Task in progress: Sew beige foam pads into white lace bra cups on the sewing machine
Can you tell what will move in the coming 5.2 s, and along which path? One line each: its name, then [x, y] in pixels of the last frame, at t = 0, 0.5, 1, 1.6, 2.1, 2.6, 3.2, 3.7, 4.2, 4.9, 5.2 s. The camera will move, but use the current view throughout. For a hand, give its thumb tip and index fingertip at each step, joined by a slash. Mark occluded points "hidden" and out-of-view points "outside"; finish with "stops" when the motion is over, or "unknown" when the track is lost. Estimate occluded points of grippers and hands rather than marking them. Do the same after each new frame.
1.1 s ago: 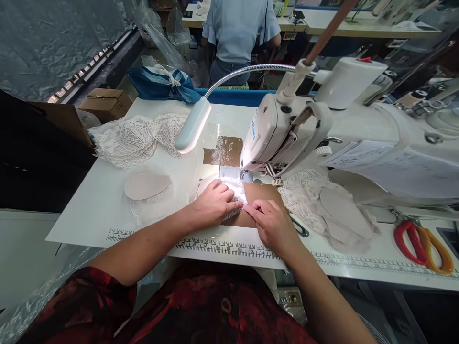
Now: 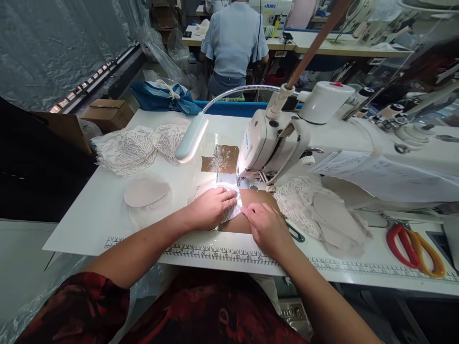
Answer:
white lace bra cup with beige pad: [224, 201] [219, 181] [215, 175] [215, 174] [215, 174] [220, 200] [220, 200] [222, 190] [220, 181] stops
left hand: [226, 208]/[238, 201] [225, 194]/[238, 188] [227, 189]/[238, 186] [225, 187]/[237, 183] [226, 187]/[234, 182] [231, 195]/[228, 195] [233, 196]/[237, 190] [232, 195]/[238, 189] [234, 191]/[239, 186] [231, 199]/[237, 196] [232, 197]/[237, 194]
right hand: [253, 217]/[241, 210] [248, 202]/[239, 201] [249, 200]/[235, 189] [249, 199]/[236, 190] [248, 199]/[236, 190] [252, 199]/[240, 195] [246, 197]/[238, 191] stops

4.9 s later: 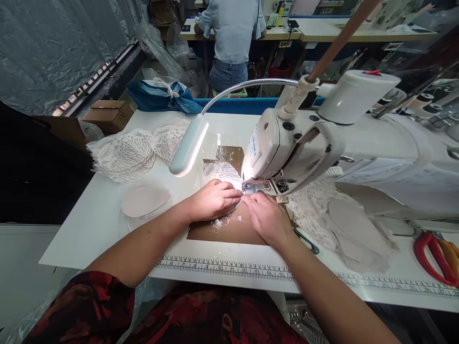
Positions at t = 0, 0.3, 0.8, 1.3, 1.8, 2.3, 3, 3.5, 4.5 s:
left hand: [236, 206]/[243, 202] [237, 204]/[242, 200] [239, 206]/[243, 195] [237, 202]/[233, 203] stops

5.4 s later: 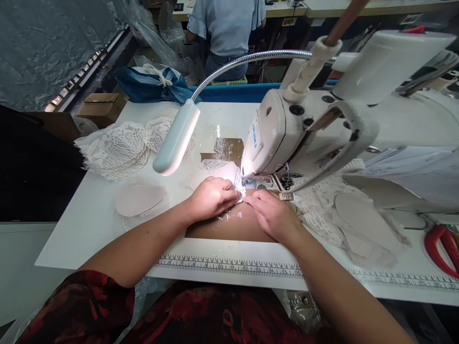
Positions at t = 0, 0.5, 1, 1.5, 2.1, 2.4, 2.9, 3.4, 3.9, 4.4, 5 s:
white lace bra cup with beige pad: [225, 178] [225, 177] [225, 177] [225, 177] [223, 174] [222, 173] [222, 173] [222, 172] [222, 173] [220, 171] [217, 164]
left hand: [240, 199]/[238, 196] [240, 197]/[235, 198] [241, 196]/[239, 196] [240, 201]/[242, 196] [241, 196]/[241, 193] [242, 194]/[240, 191] [241, 199]/[239, 194] [240, 197]/[240, 192] [240, 205]/[241, 198] [237, 199]/[241, 191] [235, 189]/[235, 176]
right hand: [259, 204]/[243, 200] [259, 205]/[243, 199] [259, 205]/[244, 200] [259, 205]/[244, 201] [257, 201]/[243, 192] [258, 200]/[244, 190] [253, 199]/[242, 192] stops

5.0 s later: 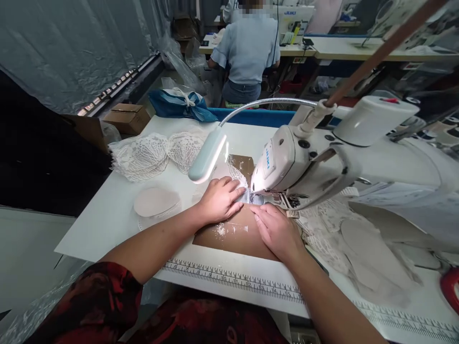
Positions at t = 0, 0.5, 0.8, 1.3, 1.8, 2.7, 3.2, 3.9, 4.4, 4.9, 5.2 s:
white lace bra cup with beige pad: [228, 178] [218, 181] [213, 178] stops
white lace bra cup with beige pad: [157, 204] [157, 204] [156, 203] [227, 252] [235, 234] [233, 226] [233, 223] [229, 218] stops
left hand: [244, 203]/[244, 190] [229, 196]/[225, 182] [165, 190]/[155, 185] [223, 242]/[235, 218] [238, 203]/[241, 202] [249, 217]/[251, 200] [249, 230]/[250, 215] [244, 219]/[248, 212] [247, 220]/[249, 213] [249, 205]/[242, 212] [249, 207]/[243, 213]
right hand: [259, 215]/[249, 207] [258, 217]/[250, 209] [259, 218]/[251, 211] [260, 223]/[252, 222] [253, 227]/[250, 225] [258, 214]/[253, 205] [265, 213]/[257, 208] [262, 218]/[254, 217] [259, 215]/[253, 214] [256, 211]/[252, 216] [252, 208]/[252, 206]

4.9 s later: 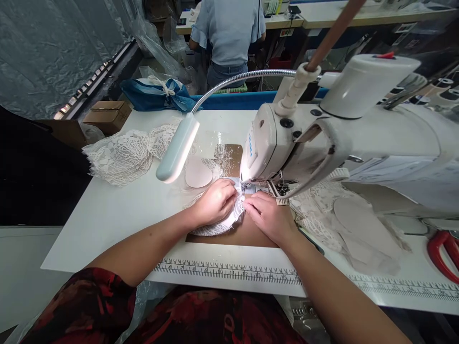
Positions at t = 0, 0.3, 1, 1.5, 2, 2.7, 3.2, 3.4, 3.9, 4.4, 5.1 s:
white lace bra cup with beige pad: [221, 209] [220, 210] [221, 211] [221, 212] [220, 211] [222, 206] [222, 205] [222, 205] [225, 200] [223, 192] [225, 189]
left hand: [239, 196]/[233, 203] [240, 197]/[234, 204] [238, 194]/[237, 194] [239, 196]/[238, 190] [237, 194]/[238, 191] [236, 203]/[244, 200] [234, 205]/[245, 200] [234, 202]/[246, 196] [234, 200]/[244, 193] [233, 200]/[240, 191] [232, 198]/[227, 204]
right hand: [247, 201]/[245, 206] [244, 198]/[244, 196] [246, 200]/[243, 204] [250, 204]/[244, 207] [254, 209]/[243, 203] [258, 206]/[243, 196] [255, 205]/[241, 197] [253, 203]/[242, 194] [254, 205]/[240, 196] [254, 203]/[242, 194] [257, 206]/[240, 198]

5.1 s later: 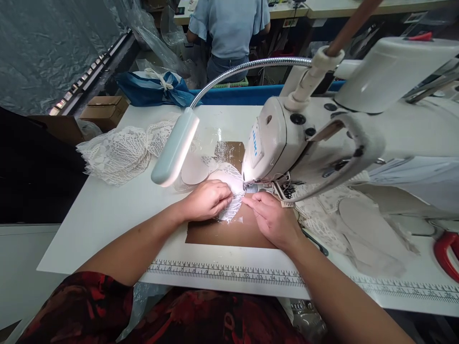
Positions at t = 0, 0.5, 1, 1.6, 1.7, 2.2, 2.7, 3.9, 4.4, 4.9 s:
white lace bra cup with beige pad: [226, 189] [225, 189] [225, 187] [224, 189] [225, 189] [225, 189] [225, 189] [225, 187] [221, 183] [220, 180]
left hand: [234, 199]/[228, 204] [232, 211]/[242, 205] [234, 210]/[242, 196] [232, 215]/[240, 209] [232, 216]/[240, 210] [235, 210]/[233, 211] [236, 215]/[241, 210] [235, 207]/[244, 195] [235, 200]/[243, 192] [231, 197]/[240, 188]
right hand: [259, 206]/[241, 198] [260, 212]/[244, 204] [260, 205]/[244, 196] [256, 216]/[239, 212] [256, 217]/[239, 213] [259, 217]/[241, 217] [258, 218]/[243, 220] [256, 215]/[242, 209] [261, 206]/[244, 196] [261, 207]/[244, 197]

